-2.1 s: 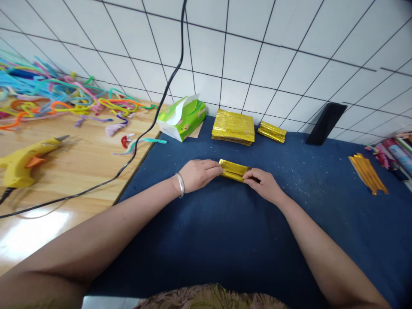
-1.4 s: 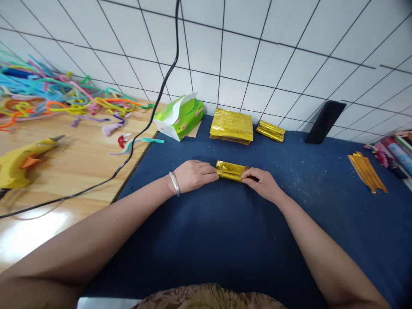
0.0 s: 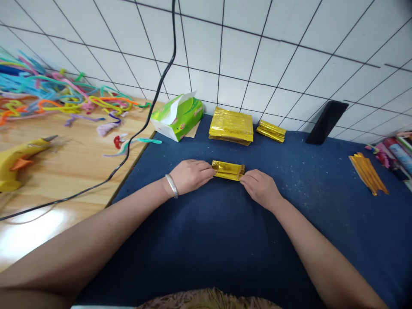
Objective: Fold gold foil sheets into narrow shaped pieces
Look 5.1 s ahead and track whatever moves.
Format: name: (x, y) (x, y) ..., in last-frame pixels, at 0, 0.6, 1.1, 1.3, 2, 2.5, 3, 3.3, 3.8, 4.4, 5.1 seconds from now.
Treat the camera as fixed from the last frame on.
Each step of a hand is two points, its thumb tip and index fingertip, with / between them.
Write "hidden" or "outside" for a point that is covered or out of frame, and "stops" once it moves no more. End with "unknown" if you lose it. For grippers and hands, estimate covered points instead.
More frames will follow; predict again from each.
folded gold foil sheet: (228, 171) (228, 170) (228, 171) (228, 172) (227, 175) (228, 174) (227, 174) (226, 172) (227, 172) (222, 186) (219, 181)
left hand: (212, 178)/(215, 175) (212, 177)/(215, 175) (212, 175)/(214, 175) (212, 175)/(213, 177) (212, 179)/(211, 179) (214, 177)/(214, 177) (218, 187)/(219, 185) (219, 187)/(223, 183) (212, 179)/(216, 178) (217, 186)/(227, 181) (212, 178)/(218, 180)
right hand: (245, 183)/(240, 181) (244, 181)/(241, 180) (243, 179)/(244, 183) (244, 178)/(246, 183) (242, 176)/(248, 183) (242, 177)/(248, 181) (243, 179)/(242, 178) (238, 186)/(231, 181) (244, 188)/(235, 188) (237, 192)/(226, 187) (237, 192)/(229, 175)

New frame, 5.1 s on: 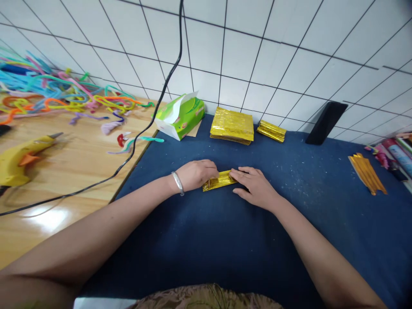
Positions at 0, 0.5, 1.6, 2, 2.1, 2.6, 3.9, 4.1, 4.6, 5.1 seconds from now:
left hand: (213, 176)/(219, 178) (201, 189)/(212, 181) (204, 185)/(208, 181) (203, 182)/(206, 182) (204, 180)/(206, 182) (205, 179)/(204, 183) (204, 178)/(214, 175) (204, 179)/(213, 177) (205, 183)/(214, 180) (202, 179)/(215, 173)
right hand: (237, 190)/(229, 174) (238, 183)/(231, 173) (238, 186)/(235, 186) (237, 181)/(236, 184) (237, 180)/(236, 184) (237, 179)/(238, 183) (235, 179)/(230, 175) (235, 179)/(231, 177) stops

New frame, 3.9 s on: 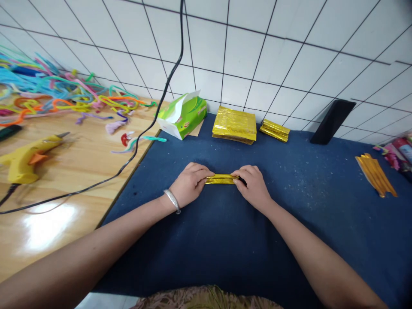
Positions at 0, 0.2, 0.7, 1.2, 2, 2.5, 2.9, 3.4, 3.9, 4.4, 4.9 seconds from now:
left hand: (206, 178)/(216, 175) (206, 179)/(215, 177) (207, 183)/(216, 180) (204, 179)/(217, 173) (207, 183)/(216, 177) (218, 198)/(220, 177) (220, 200)/(224, 177) (211, 189)/(222, 177) (205, 180)/(216, 176) (207, 180)/(213, 178) (210, 184)/(216, 181)
right hand: (237, 179)/(232, 176) (237, 179)/(233, 177) (237, 180)/(232, 180) (238, 180)/(234, 179) (238, 180)/(234, 178) (238, 182)/(231, 178) (231, 189)/(222, 176) (237, 193)/(230, 178) (239, 187)/(231, 179) (242, 184)/(237, 183) (237, 186)/(232, 184)

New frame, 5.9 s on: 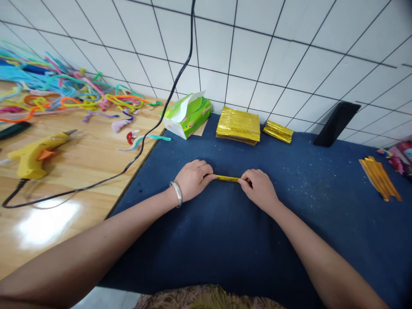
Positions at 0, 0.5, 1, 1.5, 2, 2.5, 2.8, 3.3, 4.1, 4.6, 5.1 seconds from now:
folded gold foil sheet: (227, 179) (229, 175) (232, 178) (233, 184) (240, 180) (240, 182) (240, 179) (239, 175) (238, 172) (240, 181) (241, 185)
left hand: (216, 175)/(211, 176) (219, 173)/(220, 167) (226, 181)/(218, 176) (228, 187)/(224, 181) (237, 182)/(240, 178) (237, 184)/(234, 182) (236, 181)/(234, 178) (231, 175)/(230, 172) (229, 172)/(222, 167) (236, 183)/(234, 181) (234, 185)/(235, 186)
right hand: (242, 180)/(245, 183) (243, 182)/(246, 185) (242, 184)/(244, 185) (243, 187)/(242, 186) (247, 185)/(244, 181) (245, 185)/(244, 185) (246, 184)/(247, 184) (248, 182)/(249, 180) (250, 180)/(254, 180) (245, 187)/(248, 186) (244, 189)/(246, 191)

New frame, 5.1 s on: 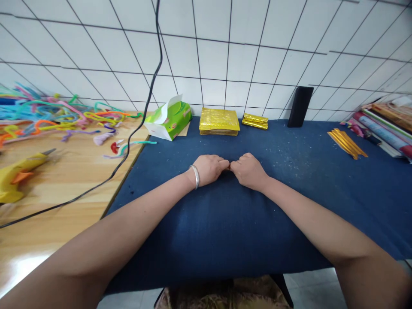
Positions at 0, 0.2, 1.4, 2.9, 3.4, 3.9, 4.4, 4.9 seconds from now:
folded gold foil sheet: (230, 167) (230, 165) (228, 151) (227, 152) (229, 162) (229, 162) (228, 152) (228, 151)
left hand: (224, 168)/(224, 169) (223, 166)/(225, 166) (211, 153)/(217, 148) (217, 152)/(212, 153) (225, 164)/(224, 162) (225, 164)/(224, 163) (212, 155)/(220, 153) (212, 155)/(218, 151)
right hand: (233, 168)/(236, 172) (233, 166)/(235, 169) (239, 156)/(241, 158) (238, 158)/(238, 157) (235, 164)/(236, 164) (232, 165)/(238, 168) (240, 154)/(244, 164) (241, 153)/(242, 160)

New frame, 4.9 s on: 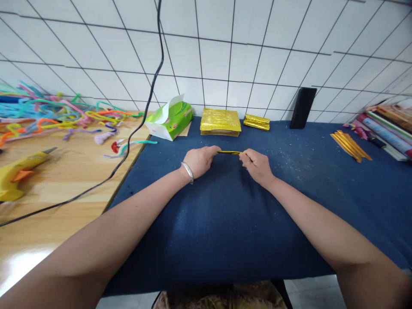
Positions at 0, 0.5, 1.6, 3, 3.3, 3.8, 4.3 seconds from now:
folded gold foil sheet: (229, 152) (229, 161) (228, 161) (230, 162) (229, 160) (228, 154) (227, 154)
left hand: (213, 156)/(219, 152) (217, 161)/(224, 158) (218, 160)/(221, 160) (226, 163)/(225, 159) (223, 160)/(220, 160) (214, 155)/(217, 153) (213, 153)/(211, 153)
right hand: (242, 155)/(242, 162) (233, 165)/(236, 166) (235, 165)/(237, 167) (237, 164)/(234, 161) (237, 164)/(235, 161) (240, 161)/(236, 156) (238, 161)/(242, 162)

